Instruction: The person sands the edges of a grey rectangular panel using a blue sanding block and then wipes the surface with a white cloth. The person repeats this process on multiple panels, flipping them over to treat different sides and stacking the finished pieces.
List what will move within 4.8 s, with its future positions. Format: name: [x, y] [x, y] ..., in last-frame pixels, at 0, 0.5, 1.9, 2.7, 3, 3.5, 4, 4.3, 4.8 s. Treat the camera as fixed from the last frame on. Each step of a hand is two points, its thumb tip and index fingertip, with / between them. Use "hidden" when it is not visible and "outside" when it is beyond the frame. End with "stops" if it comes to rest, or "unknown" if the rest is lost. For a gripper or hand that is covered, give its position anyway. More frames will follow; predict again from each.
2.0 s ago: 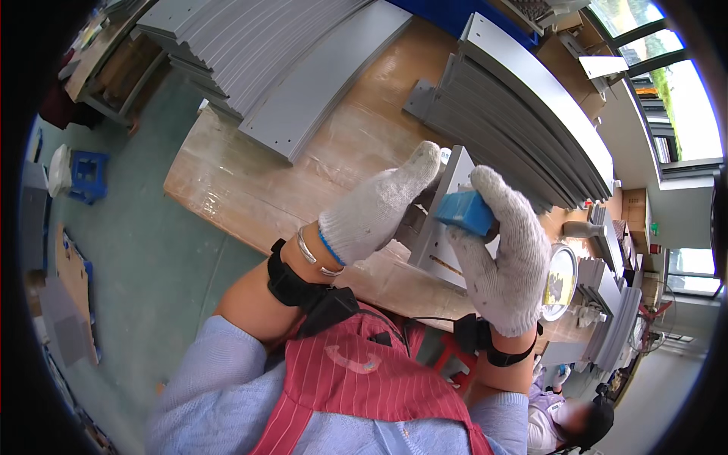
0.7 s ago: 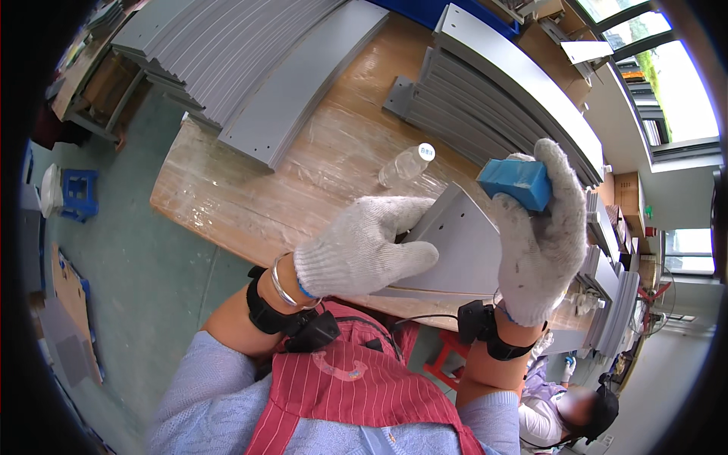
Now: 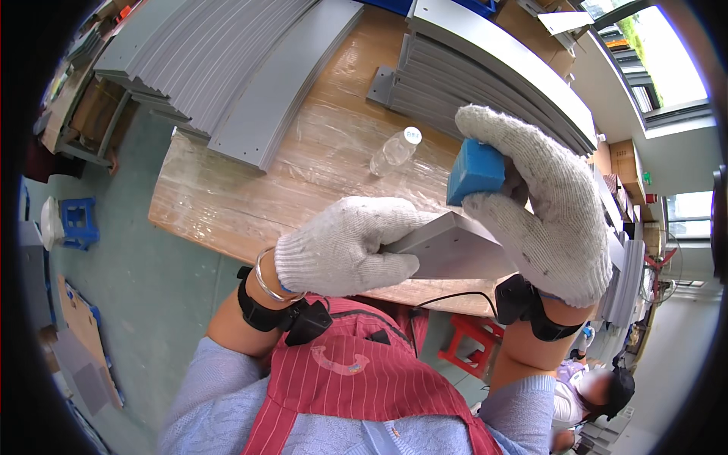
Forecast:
grey rectangular panel: [455, 253] [415, 240] [416, 235] [414, 238] [459, 246] [392, 232] [388, 238] [384, 239] [379, 246]
blue sanding block: [475, 173] [461, 184] [497, 218] [493, 216] [443, 190] [476, 209] [491, 214] [513, 232] [519, 236]
left hand: [407, 269]/[427, 238] [400, 246]/[410, 208] [314, 210]/[317, 170] [315, 217]/[314, 176] [309, 216]/[313, 182] [281, 204]/[284, 166] [265, 185]/[265, 148] [255, 185]/[254, 150] [238, 185]/[241, 147]
right hand: [485, 207]/[477, 120] [444, 201]/[493, 153] [488, 222]/[512, 207] [484, 219]/[505, 206] [428, 203]/[462, 173] [468, 213]/[493, 197] [486, 219]/[501, 206] [510, 235]/[521, 226] [516, 238]/[525, 231]

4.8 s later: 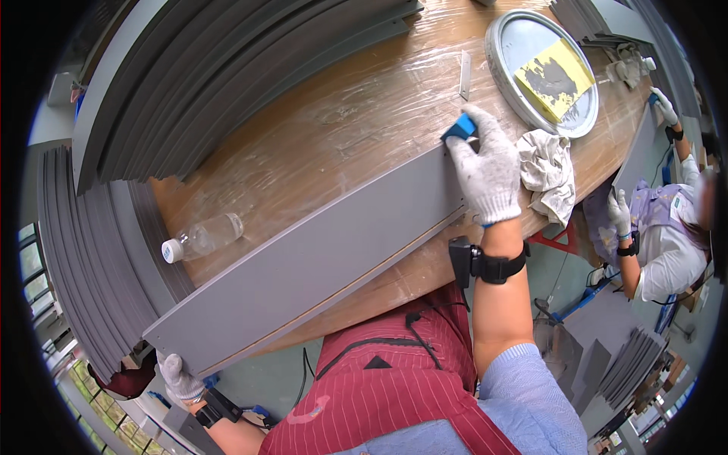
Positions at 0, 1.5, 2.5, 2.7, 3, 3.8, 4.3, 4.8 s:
grey rectangular panel: [330, 256] [367, 251] [374, 262] [372, 259] [371, 257] [365, 244] [382, 227] [381, 235]
blue sanding block: [460, 129] [490, 167] [522, 270] [515, 287] [521, 274] [499, 317] [516, 302] [495, 322]
left hand: [176, 360]/[163, 329] [185, 306]/[191, 299] [226, 234]/[211, 235] [225, 235]/[209, 236] [229, 231]/[213, 233] [227, 231]/[215, 233] [237, 227]/[227, 227] [238, 229]/[225, 230]
right hand: [455, 136]/[466, 111] [499, 169]/[493, 155] [517, 275]/[532, 261] [513, 287]/[528, 275] [518, 279]/[533, 268] [500, 319]/[504, 311] [519, 305]/[522, 300] [486, 319]/[508, 320]

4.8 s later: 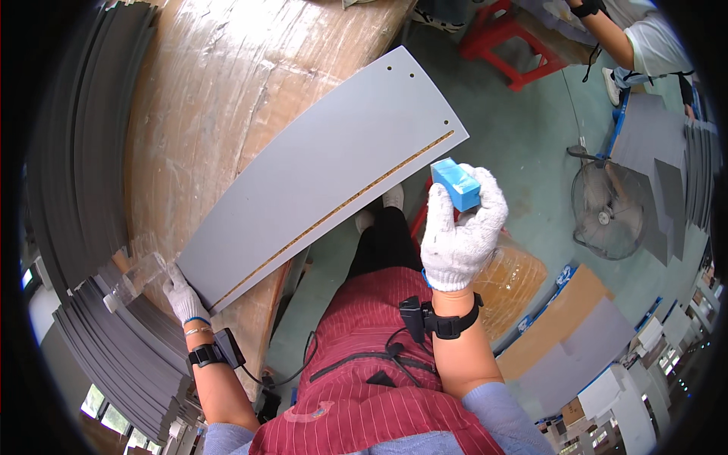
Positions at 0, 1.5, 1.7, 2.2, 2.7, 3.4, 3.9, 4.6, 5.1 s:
grey rectangular panel: [313, 180] [305, 131] [308, 129] [295, 134] [233, 191] [175, 288] [157, 327] [161, 352] [185, 265]
blue sanding block: [455, 184] [448, 26] [296, 171] [308, 161] [313, 170] [208, 416] outside [257, 441] [214, 368]
left hand: [168, 261]/[177, 270] [178, 253]/[185, 246] [178, 251]/[184, 246] [179, 247]/[188, 243] [171, 270]/[184, 254] [156, 301]/[164, 277] [149, 320]/[159, 294] [171, 338]/[177, 302] [198, 365]/[174, 332]
right hand: [436, 188]/[477, 170] [430, 33]/[463, 6] [303, 180]/[290, 147] [304, 172]/[303, 136] [300, 186]/[319, 128] [222, 408]/[185, 415] [225, 436]/outside outside/[236, 404] [214, 378]/[198, 343]

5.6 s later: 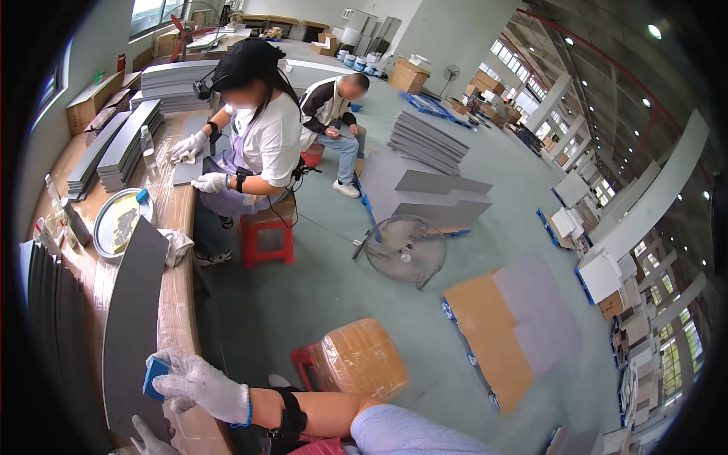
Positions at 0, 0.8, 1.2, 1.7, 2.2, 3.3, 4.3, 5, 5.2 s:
grey rectangular panel: [133, 313] [133, 370] [119, 391] [136, 418] [123, 390] [134, 363] [167, 344] [166, 388] [157, 388]
blue sanding block: [156, 379] [179, 364] [142, 426] [102, 422] [154, 414] [142, 343] [175, 218] [161, 243] [125, 251]
left hand: [137, 415]/[137, 408] [131, 436]/[137, 413] [119, 444]/[120, 401] [122, 449]/[126, 401] [132, 422]/[134, 408] [139, 434]/[146, 432] outside outside outside
right hand: [159, 381]/[149, 367] [184, 377]/[170, 347] [157, 431]/[125, 420] [112, 427]/[93, 418] [170, 422]/[139, 406] [145, 350]/[135, 329] [175, 217]/[176, 217] [160, 241]/[161, 239] [127, 252]/[122, 252]

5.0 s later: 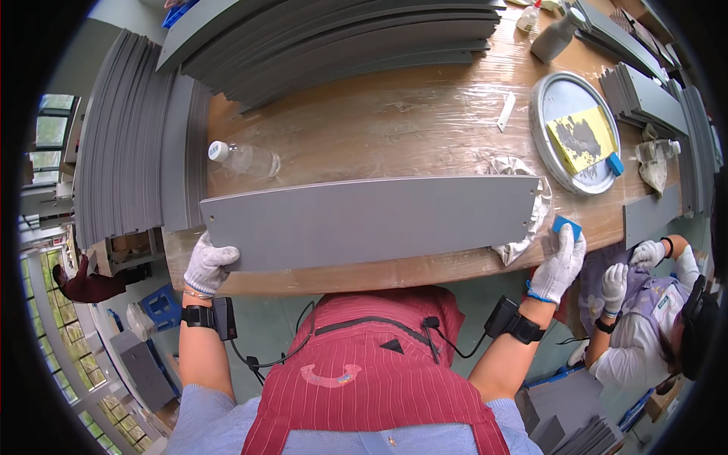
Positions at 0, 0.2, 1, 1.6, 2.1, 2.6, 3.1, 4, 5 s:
grey rectangular panel: [370, 221] [364, 221] [329, 217] [257, 243] [267, 231] [322, 230] [366, 227] [377, 229] [381, 224]
blue sanding block: [566, 227] [565, 206] [567, 230] [201, 205] [232, 197] [465, 183] [438, 184] [565, 198] [540, 207]
left hand: [234, 253]/[236, 224] [241, 254]/[242, 224] [241, 251]/[244, 219] [244, 266]/[250, 227] [238, 262]/[250, 224] [240, 258]/[241, 228] [228, 256]/[223, 223] [219, 249]/[217, 223] [228, 245]/[228, 222]
right hand: [569, 230]/[571, 223] [566, 217]/[563, 192] [569, 233]/[568, 225] [210, 220]/[193, 185] [235, 211]/[229, 175] [457, 187]/[474, 163] [432, 193]/[452, 170] [567, 198]/[566, 192] [538, 207]/[542, 202]

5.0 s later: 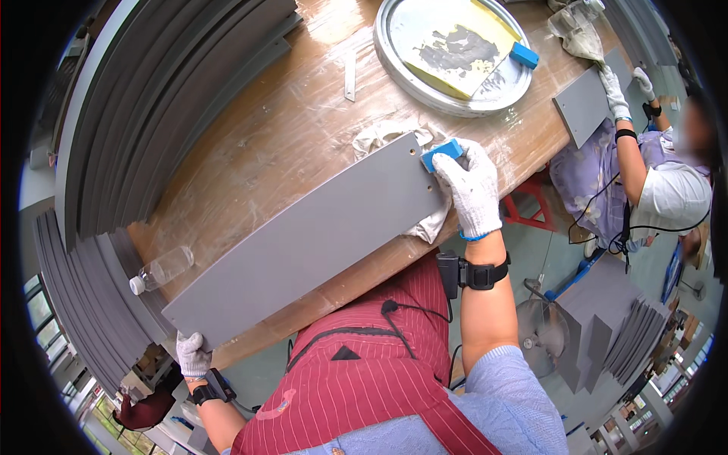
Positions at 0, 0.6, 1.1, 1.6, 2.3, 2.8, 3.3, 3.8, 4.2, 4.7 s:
grey rectangular panel: [313, 241] [319, 240] [324, 237] [308, 241] [297, 241] [307, 241] [305, 236] [267, 256] [239, 279] [225, 293]
blue sanding block: [441, 156] [476, 190] [462, 67] [454, 70] [454, 70] [454, 70] [454, 70] [454, 70] [454, 70] hidden
white cloth: [396, 139] [396, 139] [396, 139] [421, 173] [346, 174] [352, 162] [420, 250] [261, 253] [248, 351] [207, 326]
left hand: [199, 335]/[191, 314] [200, 321]/[200, 309] [205, 322]/[206, 308] [205, 343]/[205, 330] [198, 311]/[209, 319] [201, 315]/[208, 325] [201, 314]/[210, 324] [193, 323]/[214, 311] [194, 333]/[219, 309] [197, 329]/[212, 310]
right hand: [437, 158]/[444, 147] [471, 193]/[474, 184] [463, 78]/[475, 56] [435, 177]/[443, 141] [342, 146]/[349, 127] [342, 138]/[344, 124] [420, 223]/[414, 207] [259, 264]/[248, 247] [243, 341]/[243, 336] [213, 333]/[206, 325]

